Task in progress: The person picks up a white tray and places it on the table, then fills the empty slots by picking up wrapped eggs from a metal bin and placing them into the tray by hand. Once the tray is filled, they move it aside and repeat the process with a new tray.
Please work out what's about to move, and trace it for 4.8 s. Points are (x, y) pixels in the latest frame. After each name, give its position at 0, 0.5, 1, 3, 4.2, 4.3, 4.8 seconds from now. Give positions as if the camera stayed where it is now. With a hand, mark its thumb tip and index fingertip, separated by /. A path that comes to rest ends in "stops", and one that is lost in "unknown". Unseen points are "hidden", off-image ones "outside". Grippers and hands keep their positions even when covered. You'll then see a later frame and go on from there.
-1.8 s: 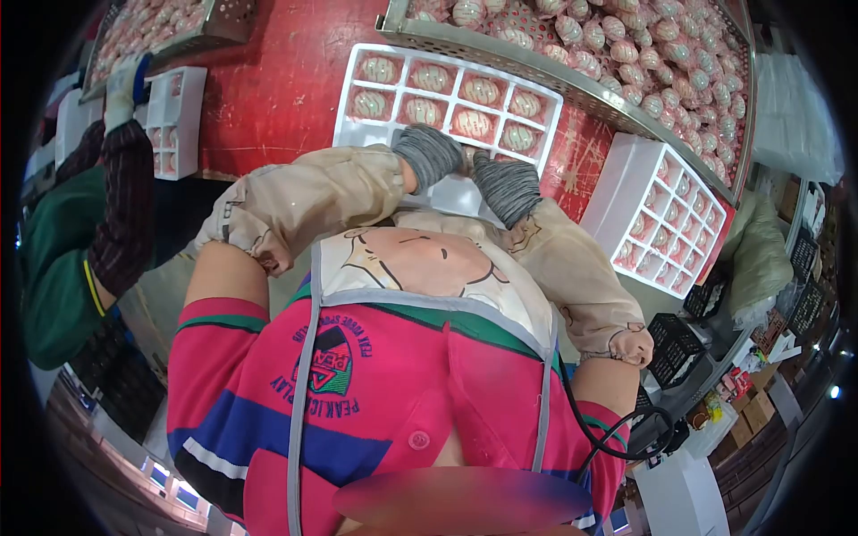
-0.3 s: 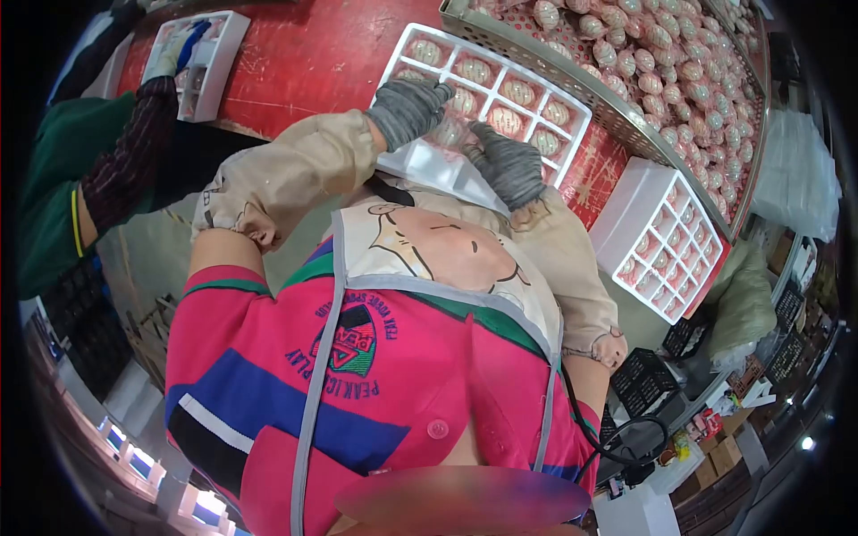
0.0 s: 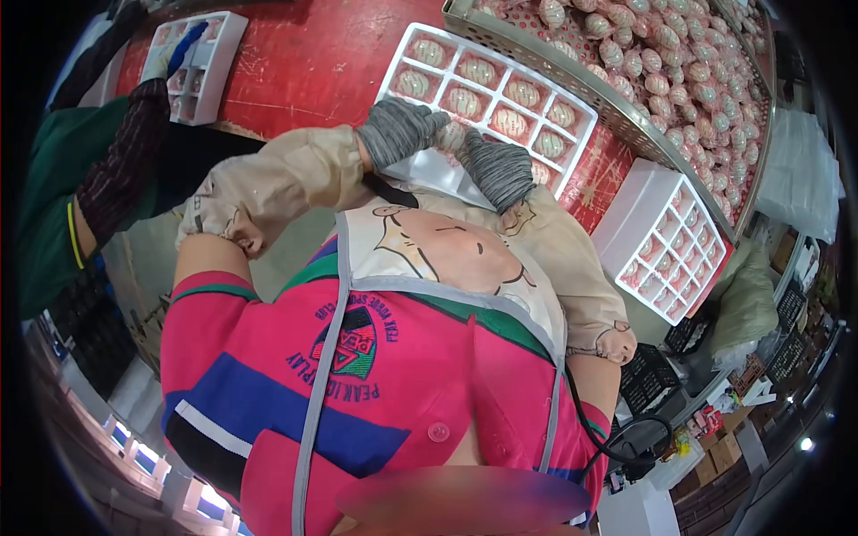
wrapped egg: hidden hidden hidden hidden (415, 100) (397, 131) (381, 155)
left hand: (432, 139)/(441, 119) (429, 128)/(427, 122) (490, 99)/(496, 94) (382, 118)/(378, 111) (404, 114)/(407, 85) (386, 134)/(387, 105) (369, 161)/(372, 135)
right hand: (465, 155)/(474, 137) (469, 149)/(475, 136) (464, 139)/(467, 135) (410, 123)/(414, 111) (451, 111)/(451, 97) (433, 142)/(427, 135) (408, 165)/(421, 147)

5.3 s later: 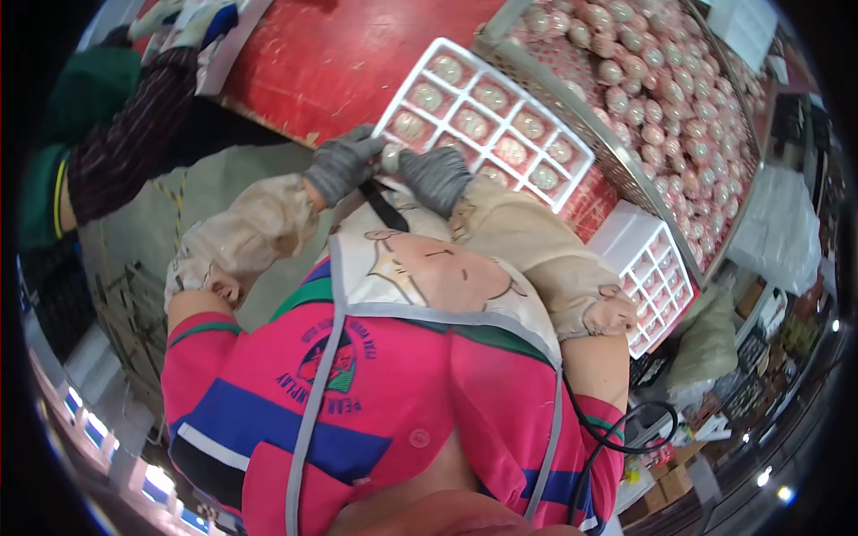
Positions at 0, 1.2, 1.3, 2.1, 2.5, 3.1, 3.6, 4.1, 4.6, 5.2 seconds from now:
wrapped egg: hidden (583, 75) (552, 97) (436, 186) stops
wrapped egg: hidden hidden hidden hidden hidden hidden (552, 51) (543, 136) (477, 214) (476, 207)
left hand: (379, 167)/(388, 144) (410, 146)/(410, 124) (425, 152)/(427, 126) (417, 188)/(421, 174) (419, 182)/(422, 172) (420, 180)/(422, 165) (406, 165)/(410, 148) (471, 164)/(478, 117) (461, 214)/(479, 192) (457, 199)/(452, 194)
right hand: (392, 172)/(395, 161) (606, 77)/(596, 61) (577, 101)/(566, 84) (452, 198)/(458, 189) (446, 183)/(454, 176) (525, 5)/outside (552, 48)/(562, 36) (572, 154)/(566, 157) (500, 230)/(506, 228) (485, 219)/(492, 213)

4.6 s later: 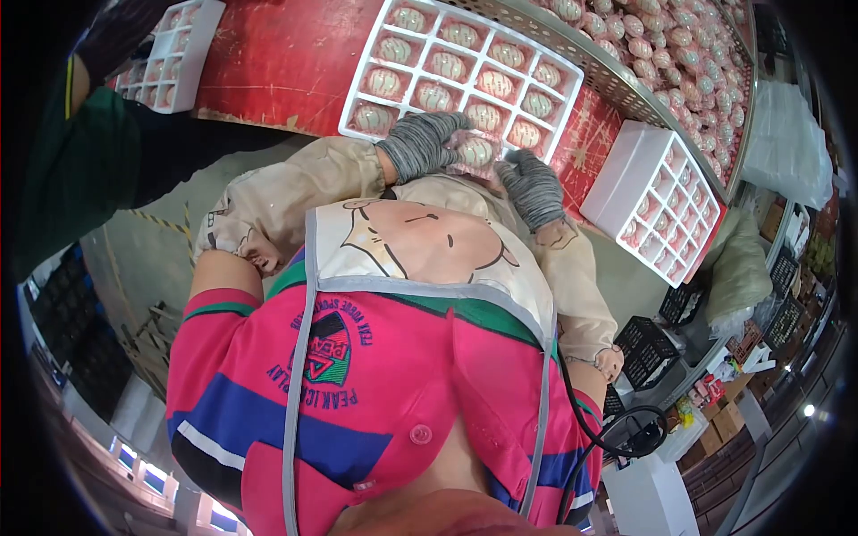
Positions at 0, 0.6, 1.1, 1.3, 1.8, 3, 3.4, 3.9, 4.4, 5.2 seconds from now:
wrapped egg: hidden hidden hidden hidden hidden (540, 177) (540, 177) (535, 172) (520, 175) (520, 175)
left hand: (457, 153)/(471, 127) (451, 142)/(445, 139) (458, 130)/(461, 117) (455, 123)/(455, 107) (465, 111)/(467, 98) (508, 165)/(512, 153) (510, 168)/(509, 158) (513, 166)/(503, 161) (380, 47)/(373, 33) (367, 59)/(372, 54)
right hand: (503, 163)/(509, 161) (485, 157)/(492, 152) outside outside outside (544, 170)/(553, 168) (524, 188)/(539, 171) (528, 179)/(535, 168) (559, 175)/(566, 164) (542, 138)/(554, 136)

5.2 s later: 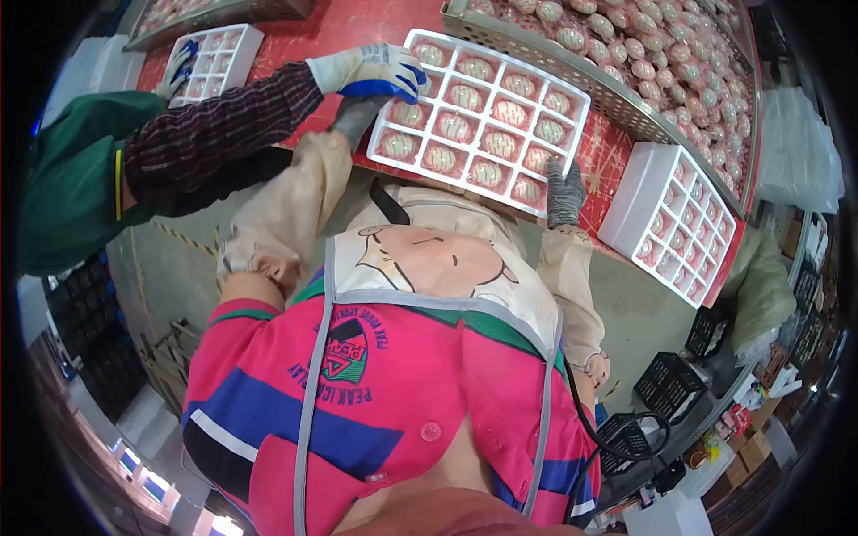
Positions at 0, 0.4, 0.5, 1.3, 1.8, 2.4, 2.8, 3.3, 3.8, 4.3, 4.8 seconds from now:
white foam egg tray: (480, 123) (467, 124) (433, 119) (198, 72) stops
white foam egg tray: hidden hidden hidden hidden hidden hidden hidden hidden hidden (500, 190) (524, 142)
stack of filled foam trays: (673, 224) (673, 224) (673, 224) (689, 227) (681, 224) (693, 222) stops
left hand: (393, 89)/(397, 85) (366, 116)/(373, 114) (364, 92)/(367, 92) (663, 190)/(655, 156) (668, 194)/(651, 175) (709, 57)/(713, 20) unknown
right hand: (555, 162)/(567, 160) (539, 170)/(550, 163) (517, 171)/(524, 152) (731, 263)/(737, 259) (731, 250)/(729, 244) (693, 120)/(695, 107) (603, 47)/(609, 62) (603, 44)/(609, 63) (603, 59)/(614, 62) (584, 195)/(567, 183) (584, 194)/(611, 183)

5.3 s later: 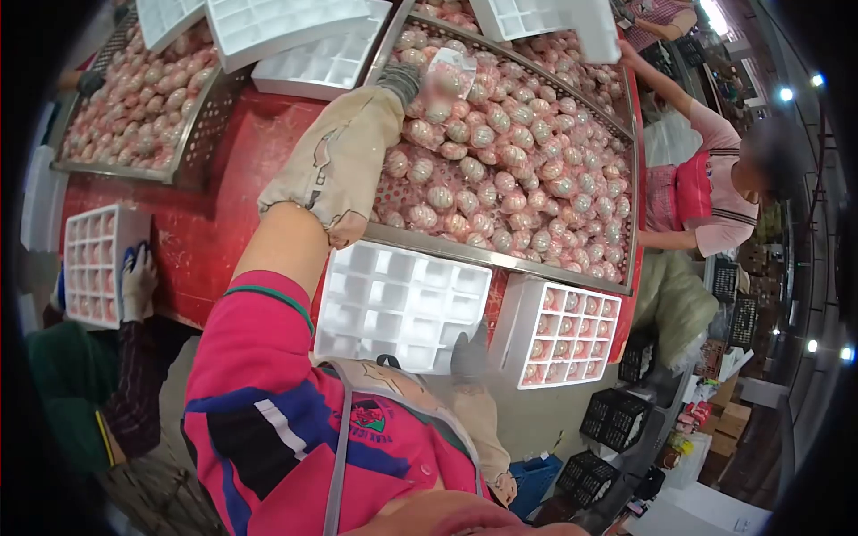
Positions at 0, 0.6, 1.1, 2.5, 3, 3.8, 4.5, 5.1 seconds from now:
white foam egg tray: (399, 306) (399, 326) (390, 319) (398, 307) (400, 309) (387, 337) (413, 326) (416, 312)
wrapped egg: (437, 83) (374, 274) (361, 264) (352, 265) stops
wrapped egg: hidden hidden hidden (433, 69) (461, 206) (451, 410) hidden hidden
white paper label: (453, 71) (453, 71) (453, 71) (453, 71) (453, 71) (453, 71) (453, 71) (411, 195)
left hand: (417, 91)/(424, 66) (367, 295)/(381, 250) (355, 274)/(341, 245) (341, 247)/(335, 250) (356, 260)/(341, 244) (332, 316)/(314, 289) (360, 308)/(363, 288) (409, 207)/(408, 204)
right hand: (466, 336)/(488, 320) (460, 325)/(470, 307) (357, 281)/(368, 276) (423, 89)/(427, 61) (475, 186)/(457, 190) (463, 403)/(459, 406) (433, 372)/(432, 362) (485, 265)/(486, 254)

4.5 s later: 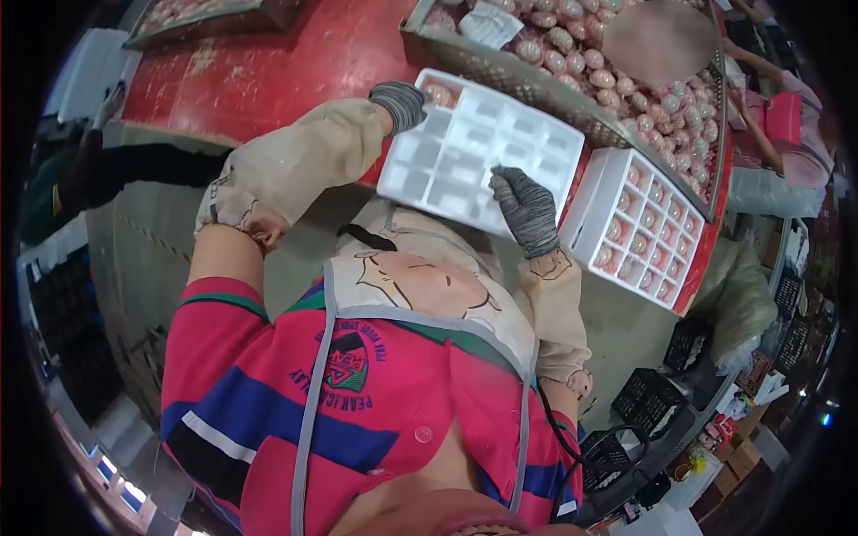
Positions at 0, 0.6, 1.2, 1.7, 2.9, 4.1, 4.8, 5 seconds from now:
white foam egg tray: (483, 154) (490, 135) stops
wrapped egg: hidden hidden outside (493, 99) (485, 89) (489, 87) hidden hidden
wrapped egg: hidden hidden hidden hidden hidden (553, 54) (533, 112) (530, 112)
white paper label: (489, 24) (499, 41) (483, 36) stops
left hand: (428, 107)/(436, 94) (494, 45)/(494, 46) outside (483, 111)/(498, 98) (471, 92)/(477, 82) (481, 77)/(488, 83) (509, 119)/(519, 101) (516, 116)/(519, 101)
right hand: (498, 182)/(498, 175) (568, 85)/(571, 77) (573, 59)/(574, 54) (512, 107)/(497, 97) (494, 95)/(503, 85) (579, 58)/(573, 60) (536, 140)/(546, 125) (534, 127)/(545, 119)

